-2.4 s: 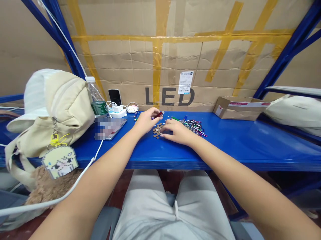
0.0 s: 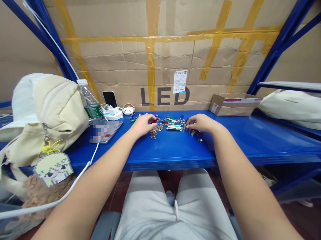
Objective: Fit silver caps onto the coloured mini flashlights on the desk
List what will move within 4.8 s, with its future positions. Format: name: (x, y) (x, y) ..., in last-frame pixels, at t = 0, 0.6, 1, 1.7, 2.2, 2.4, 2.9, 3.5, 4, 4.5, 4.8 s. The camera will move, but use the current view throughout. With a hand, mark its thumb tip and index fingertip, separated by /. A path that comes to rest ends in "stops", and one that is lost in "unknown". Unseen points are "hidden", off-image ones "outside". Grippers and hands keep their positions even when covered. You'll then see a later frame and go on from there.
red mini flashlight: (154, 121) (156, 123) (162, 124) (163, 122) (161, 121) (163, 121) (145, 120) hidden hidden hidden hidden
purple mini flashlight: hidden hidden hidden hidden hidden hidden hidden hidden (153, 115) (148, 118) (146, 120)
silver flashlight cap: hidden (183, 125) (166, 121) (167, 121) (166, 120) (167, 119) hidden hidden hidden hidden hidden
left hand: (156, 124)/(156, 121) (159, 126)/(158, 124) (163, 129)/(165, 125) (164, 123)/(166, 121) (163, 123)/(164, 120) (163, 122)/(164, 119) (145, 122)/(146, 122) (151, 120)/(152, 120) (150, 115)/(151, 115) (150, 122)/(149, 119) (149, 123)/(150, 120)
right hand: (187, 127)/(186, 127) (187, 127)/(183, 128) (170, 120)/(168, 121) (167, 120)/(167, 121) (167, 119)/(168, 123) (167, 118)/(170, 124) (169, 127)/(169, 128) (171, 127)/(169, 127) (172, 125)/(170, 125) (162, 129)/(162, 129) (160, 123)/(160, 123)

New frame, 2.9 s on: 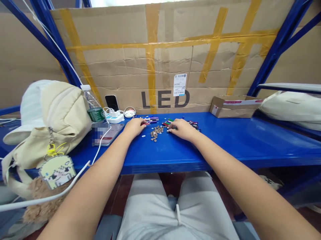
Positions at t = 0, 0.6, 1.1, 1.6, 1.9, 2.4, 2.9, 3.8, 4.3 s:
purple mini flashlight: hidden hidden (154, 117) (149, 121) (147, 123) (153, 125) (149, 123) (146, 119) (153, 126)
left hand: (146, 125)/(147, 125) (152, 122)/(153, 122) (151, 118)/(152, 118) (151, 125)/(150, 122) (150, 126)/(151, 123) (154, 128)/(158, 126) (150, 126)/(153, 122) (147, 123)/(149, 118) (154, 131)/(157, 128)
right hand: (170, 129)/(169, 131) (171, 130)/(170, 130) (172, 127)/(171, 127) (163, 132)/(163, 132) (160, 126)/(160, 126) (158, 124)/(157, 123) (160, 132)/(158, 132) (158, 124)/(158, 125) (158, 124)/(159, 126)

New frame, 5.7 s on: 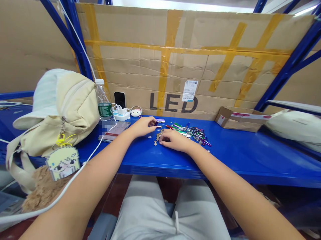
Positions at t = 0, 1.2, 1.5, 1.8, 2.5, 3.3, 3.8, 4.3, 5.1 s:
purple mini flashlight: (154, 123) (162, 130) (163, 130) (160, 128) (159, 128) (166, 127) (170, 128) stops
silver flashlight cap: hidden hidden hidden hidden (198, 142) (172, 126) (174, 127) (174, 127) (173, 124)
left hand: (155, 127)/(157, 125) (161, 135)/(164, 132) (163, 134)/(165, 132) (161, 132)/(163, 129) (160, 132)/(163, 130) (169, 129)/(172, 127) (169, 128)/(172, 126) (169, 129)/(172, 127) (171, 129)/(169, 128)
right hand: (161, 142)/(160, 143) (168, 129)/(169, 127) (168, 129)/(166, 129) (177, 123)/(176, 122) (198, 143)/(200, 144) (172, 127)/(172, 128) (172, 125)/(176, 128) (171, 126)/(175, 132) (173, 122)/(174, 132)

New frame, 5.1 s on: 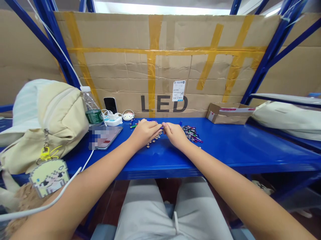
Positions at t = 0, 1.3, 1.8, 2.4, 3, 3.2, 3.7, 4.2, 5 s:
green mini flashlight: (133, 127) (137, 125) (147, 121) (149, 126) (153, 132) (153, 132) (149, 127) (149, 127) (153, 128)
left hand: (161, 130)/(160, 129) (135, 127)/(136, 127) (151, 125)/(151, 122) (153, 130)/(152, 129) (160, 137)/(159, 138) (159, 136)/(159, 137) (153, 127)/(158, 125) (153, 128)/(158, 126) (156, 131)/(160, 129)
right hand: (163, 123)/(165, 133) (166, 135)/(168, 138) (159, 137)/(157, 137) (158, 142)/(159, 142) (159, 131)/(157, 130) (160, 131)/(158, 130) (157, 138)/(156, 135) (154, 143)/(155, 143) (160, 127)/(160, 126)

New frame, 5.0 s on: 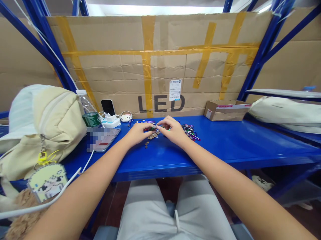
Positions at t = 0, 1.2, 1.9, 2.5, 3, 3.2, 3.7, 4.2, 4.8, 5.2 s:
silver flashlight cap: hidden hidden hidden (174, 130) (154, 125) (154, 125) (156, 127) (158, 131) (158, 130) (158, 129)
right hand: (158, 127)/(157, 126) (158, 125)/(157, 125) (192, 133)/(191, 134) (175, 133)/(174, 133) (155, 126)/(151, 125) (154, 127)/(153, 126) (156, 128)/(157, 129) (156, 133)/(161, 137) (157, 125)/(161, 136) (158, 121)/(161, 135)

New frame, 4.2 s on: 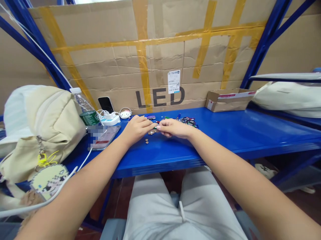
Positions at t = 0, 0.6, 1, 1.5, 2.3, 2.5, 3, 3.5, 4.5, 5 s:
silver mini flashlight: hidden hidden hidden hidden hidden hidden (139, 122) (140, 119) (148, 125) (147, 124)
left hand: (152, 127)/(156, 126) (156, 126)/(157, 123) (155, 124)/(157, 121) (156, 124)/(157, 122) (139, 123)/(140, 121) (140, 123)/(144, 121) (142, 125)/(140, 126) (142, 119)/(143, 118) (154, 129)/(155, 127) (151, 127)/(151, 124)
right hand: (156, 128)/(162, 131) (156, 119)/(161, 131) (157, 116)/(161, 129) (158, 119)/(163, 127) (181, 118)/(183, 120) (182, 119)/(182, 120) (156, 133)/(151, 132) (150, 137)/(146, 134) (155, 125)/(153, 125) (158, 133)/(158, 131)

